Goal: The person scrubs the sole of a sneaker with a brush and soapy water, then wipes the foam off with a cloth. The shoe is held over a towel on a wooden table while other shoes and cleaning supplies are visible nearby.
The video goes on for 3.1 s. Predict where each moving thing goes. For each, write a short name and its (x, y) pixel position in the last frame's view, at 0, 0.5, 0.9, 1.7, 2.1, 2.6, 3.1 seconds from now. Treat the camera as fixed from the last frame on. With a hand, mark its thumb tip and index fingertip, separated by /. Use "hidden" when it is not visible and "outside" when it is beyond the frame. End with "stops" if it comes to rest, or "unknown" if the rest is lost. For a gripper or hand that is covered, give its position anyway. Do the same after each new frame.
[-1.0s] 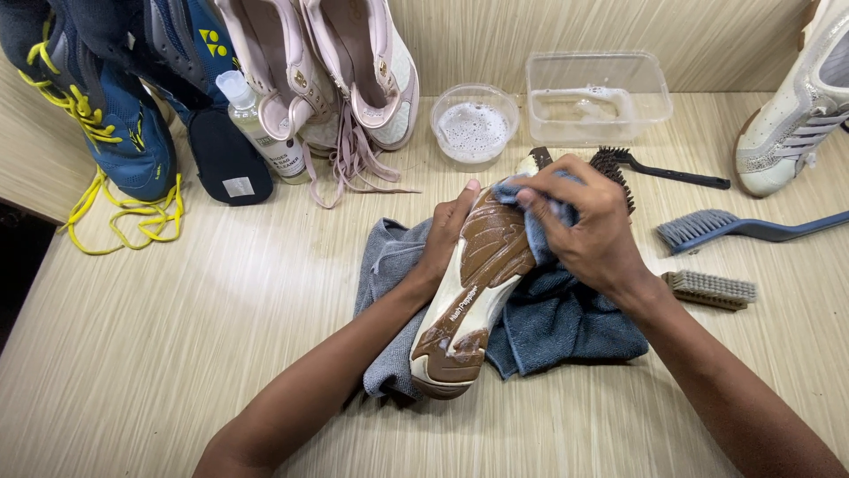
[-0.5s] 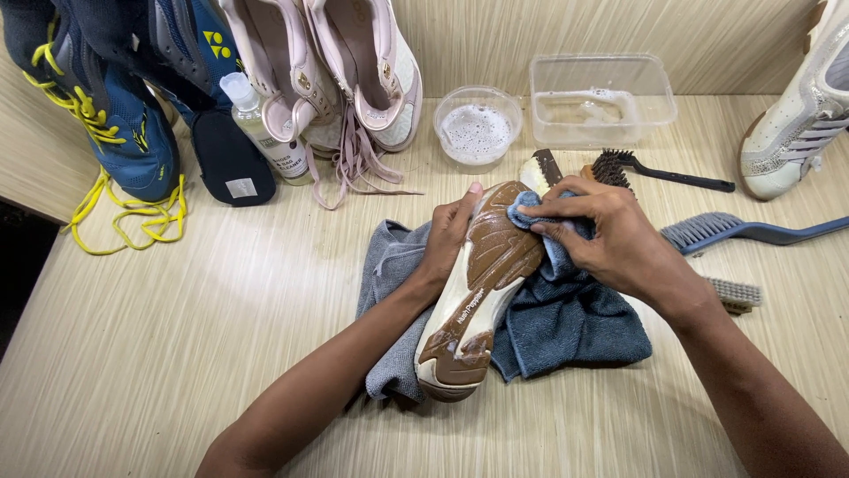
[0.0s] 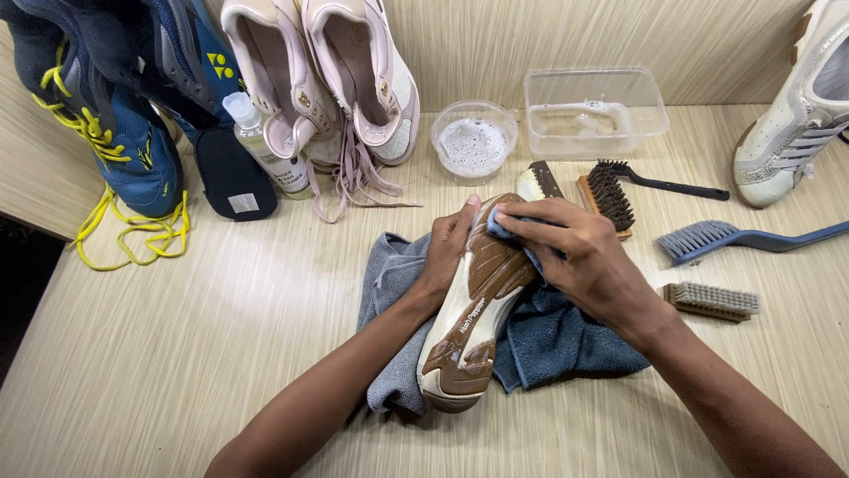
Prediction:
white sneaker with brown sole: (475, 300) (477, 296) (473, 292) (476, 291) (473, 285) (470, 281) (477, 278)
blue microfiber cloth: (557, 329) (547, 331) (533, 345) (586, 298) (573, 312) (554, 331) (537, 347)
left hand: (476, 203)/(492, 233) (469, 203)/(485, 231) (467, 196)/(458, 237) (465, 195)/(457, 239) (456, 194)/(456, 233) (457, 188)/(476, 217) (470, 182)/(484, 215)
right hand: (516, 233)/(492, 227) (531, 235)/(516, 223) (508, 285)/(484, 264) (503, 313)/(475, 294) (500, 348)/(470, 307) (502, 191)/(505, 169) (516, 241)/(514, 215)

